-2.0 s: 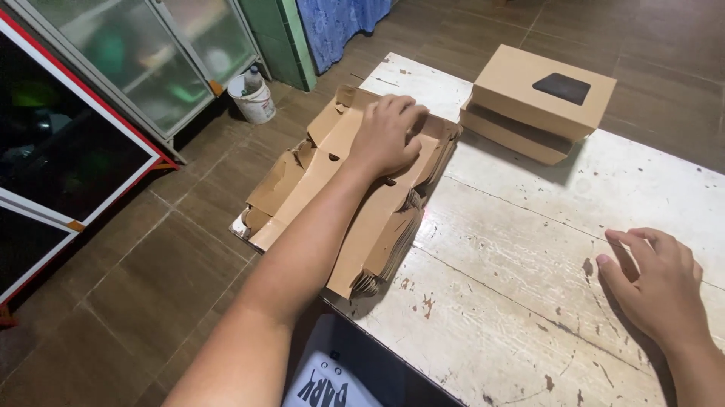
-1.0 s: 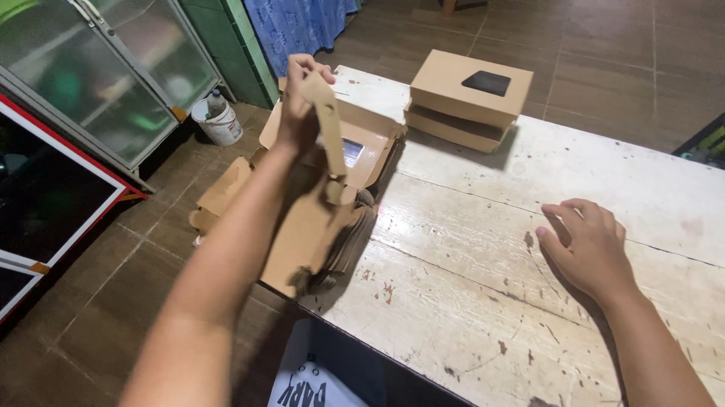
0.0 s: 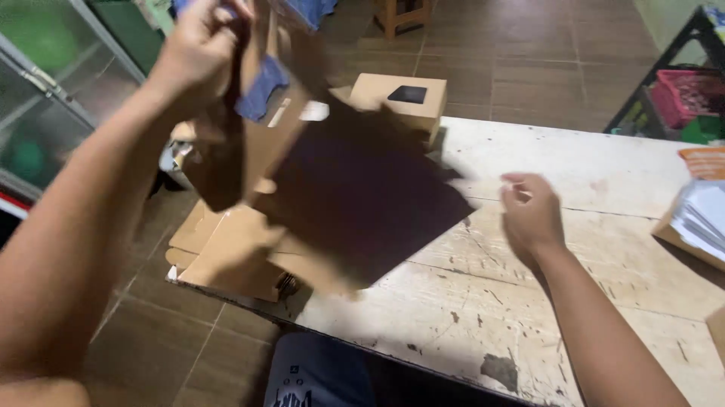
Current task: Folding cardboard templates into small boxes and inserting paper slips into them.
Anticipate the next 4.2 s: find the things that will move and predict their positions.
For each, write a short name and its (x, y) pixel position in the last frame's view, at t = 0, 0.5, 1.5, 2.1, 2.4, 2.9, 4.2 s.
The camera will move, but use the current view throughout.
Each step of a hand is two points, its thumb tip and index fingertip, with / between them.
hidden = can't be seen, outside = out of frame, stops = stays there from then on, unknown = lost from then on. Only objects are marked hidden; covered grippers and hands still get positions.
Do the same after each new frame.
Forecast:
brown cardboard box template with window: (312, 164) (480, 237) (482, 250) (489, 249) (494, 251) (496, 255) (490, 260)
left hand: (230, 32)/(249, 18) (387, 201)/(400, 167) (500, 310)/(518, 232) (504, 307)/(533, 239) (524, 246)/(536, 228) (513, 245)/(509, 202) (501, 216)/(489, 189)
right hand: (508, 189)/(502, 180) (590, 191)/(582, 186) (557, 207)/(569, 229) (554, 241)/(576, 256) (567, 258)/(588, 264) (605, 246)/(594, 207) (541, 253)/(548, 260)

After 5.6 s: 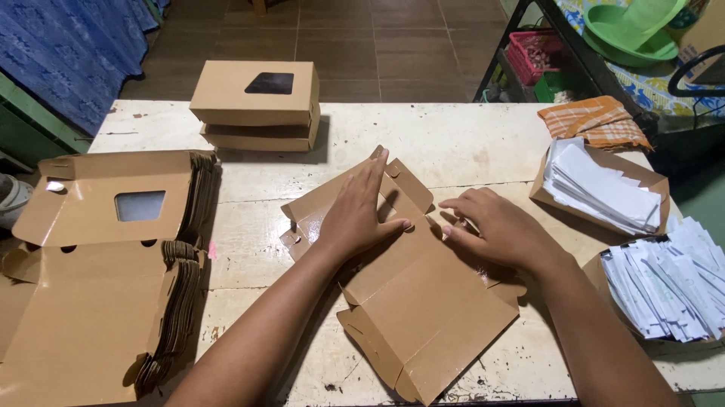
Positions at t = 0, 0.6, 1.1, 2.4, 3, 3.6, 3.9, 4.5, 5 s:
brown cardboard box template with window: (402, 271) (403, 270) (403, 268) (415, 279) (415, 286) (418, 292) (416, 294) stops
left hand: (412, 225)/(386, 149) (398, 209)/(387, 147) (396, 205)/(388, 151) (408, 220)/(400, 213) (398, 231)/(407, 215) (402, 237)/(414, 221) (408, 245)/(419, 227) (417, 225)/(420, 202) (405, 235)/(415, 217)
right hand: (446, 229)/(443, 208) (434, 246)/(429, 236) (431, 250)/(429, 238) (460, 241)/(434, 188) (443, 231)/(433, 205) (432, 245)/(428, 228) (437, 233)/(431, 216) (459, 226)/(465, 189) (457, 219)/(450, 193)

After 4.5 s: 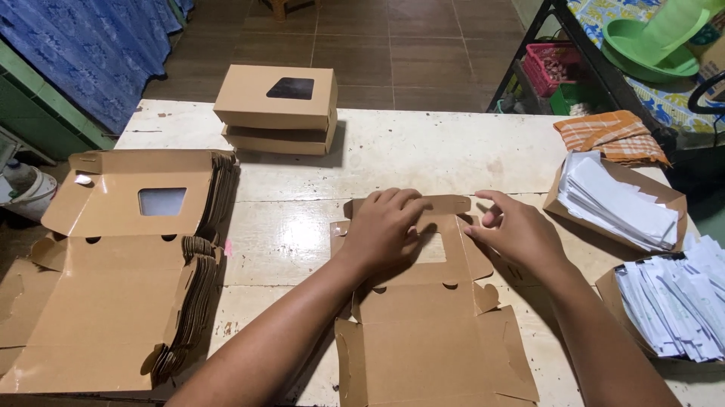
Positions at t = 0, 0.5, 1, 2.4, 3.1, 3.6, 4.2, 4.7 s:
brown cardboard box template with window: (419, 303) (422, 304) (424, 305) (431, 299) (432, 300) (434, 297) (431, 301) (430, 304)
left hand: (428, 231)/(432, 208) (416, 240)/(426, 223) (428, 242)/(436, 234) (397, 210)/(406, 174) (408, 218)/(419, 183) (379, 197)/(389, 165) (382, 201)/(395, 201) (391, 209)/(396, 215)
right hand: (471, 234)/(477, 198) (468, 227)/(462, 201) (456, 224)/(458, 217) (453, 226)/(442, 205) (451, 236)/(427, 213) (442, 239)/(436, 205) (443, 235)/(435, 198) (442, 242)/(433, 222)

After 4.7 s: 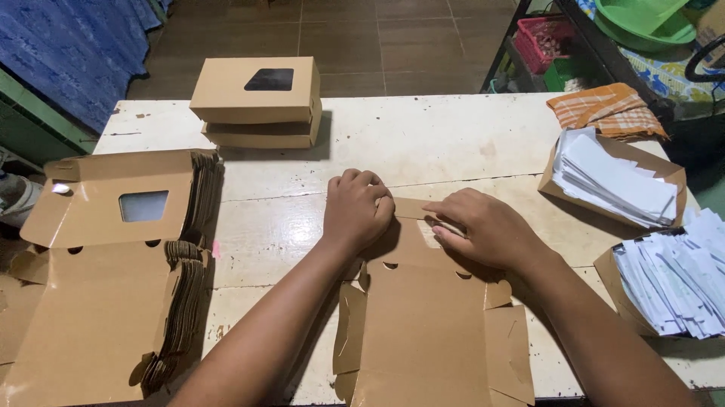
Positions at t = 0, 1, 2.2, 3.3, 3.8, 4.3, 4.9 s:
brown cardboard box template with window: (426, 294) (429, 290) (429, 279) (427, 264) stops
left hand: (381, 199)/(388, 205) (384, 185)/(382, 174) (398, 215)/(406, 199) (384, 219)/(391, 186) (374, 224)/(401, 189) (367, 225)/(395, 185) (368, 228)/(392, 193)
right hand: (435, 231)/(425, 211) (459, 197)/(451, 194) (452, 209)/(453, 183) (410, 293)/(401, 219) (407, 286)/(398, 217) (409, 284)/(397, 228) (410, 283)/(397, 227)

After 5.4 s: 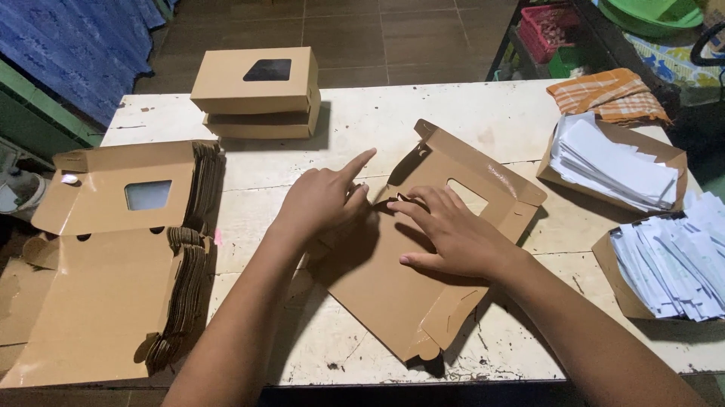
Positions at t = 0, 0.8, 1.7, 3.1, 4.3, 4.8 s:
brown cardboard box template with window: (419, 240) (433, 248) (436, 248) (438, 218) stops
left hand: (363, 190)/(370, 151) (371, 243)/(390, 197) (383, 237)/(382, 215) (340, 162)/(345, 174) (347, 164)/(349, 121) (362, 189)/(377, 170)
right hand: (401, 260)/(390, 208) (405, 260)/(402, 199) (400, 240)/(404, 194) (376, 240)/(385, 186) (367, 285)/(364, 207) (394, 266)/(368, 203)

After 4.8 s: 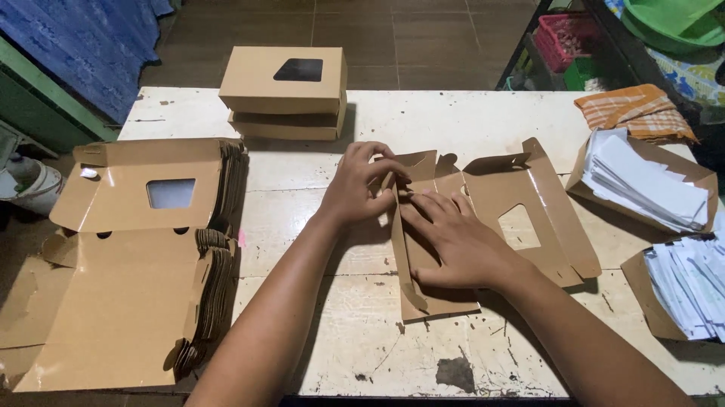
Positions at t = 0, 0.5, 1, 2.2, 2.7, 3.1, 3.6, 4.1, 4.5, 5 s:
brown cardboard box template with window: (470, 226) (473, 226) (472, 227) (465, 227) (487, 220) (488, 219) (492, 209) (496, 202) (498, 203) (456, 230)
left hand: (390, 196)/(405, 177) (398, 205)/(390, 173) (415, 221)/(389, 176) (414, 188)/(394, 152) (450, 261)/(476, 206) (446, 263)/(474, 207) (447, 236)/(455, 196) (448, 240)/(462, 225) (445, 234)/(458, 220) (392, 195)/(395, 143)
right hand: (421, 276)/(396, 211) (437, 286)/(399, 231) (437, 262)/(413, 233) (447, 252)/(433, 193) (444, 244)/(428, 197) (448, 236)/(433, 195) (460, 238)/(449, 210) (453, 240)/(444, 216) (432, 227)/(422, 201) (433, 230)/(424, 210)

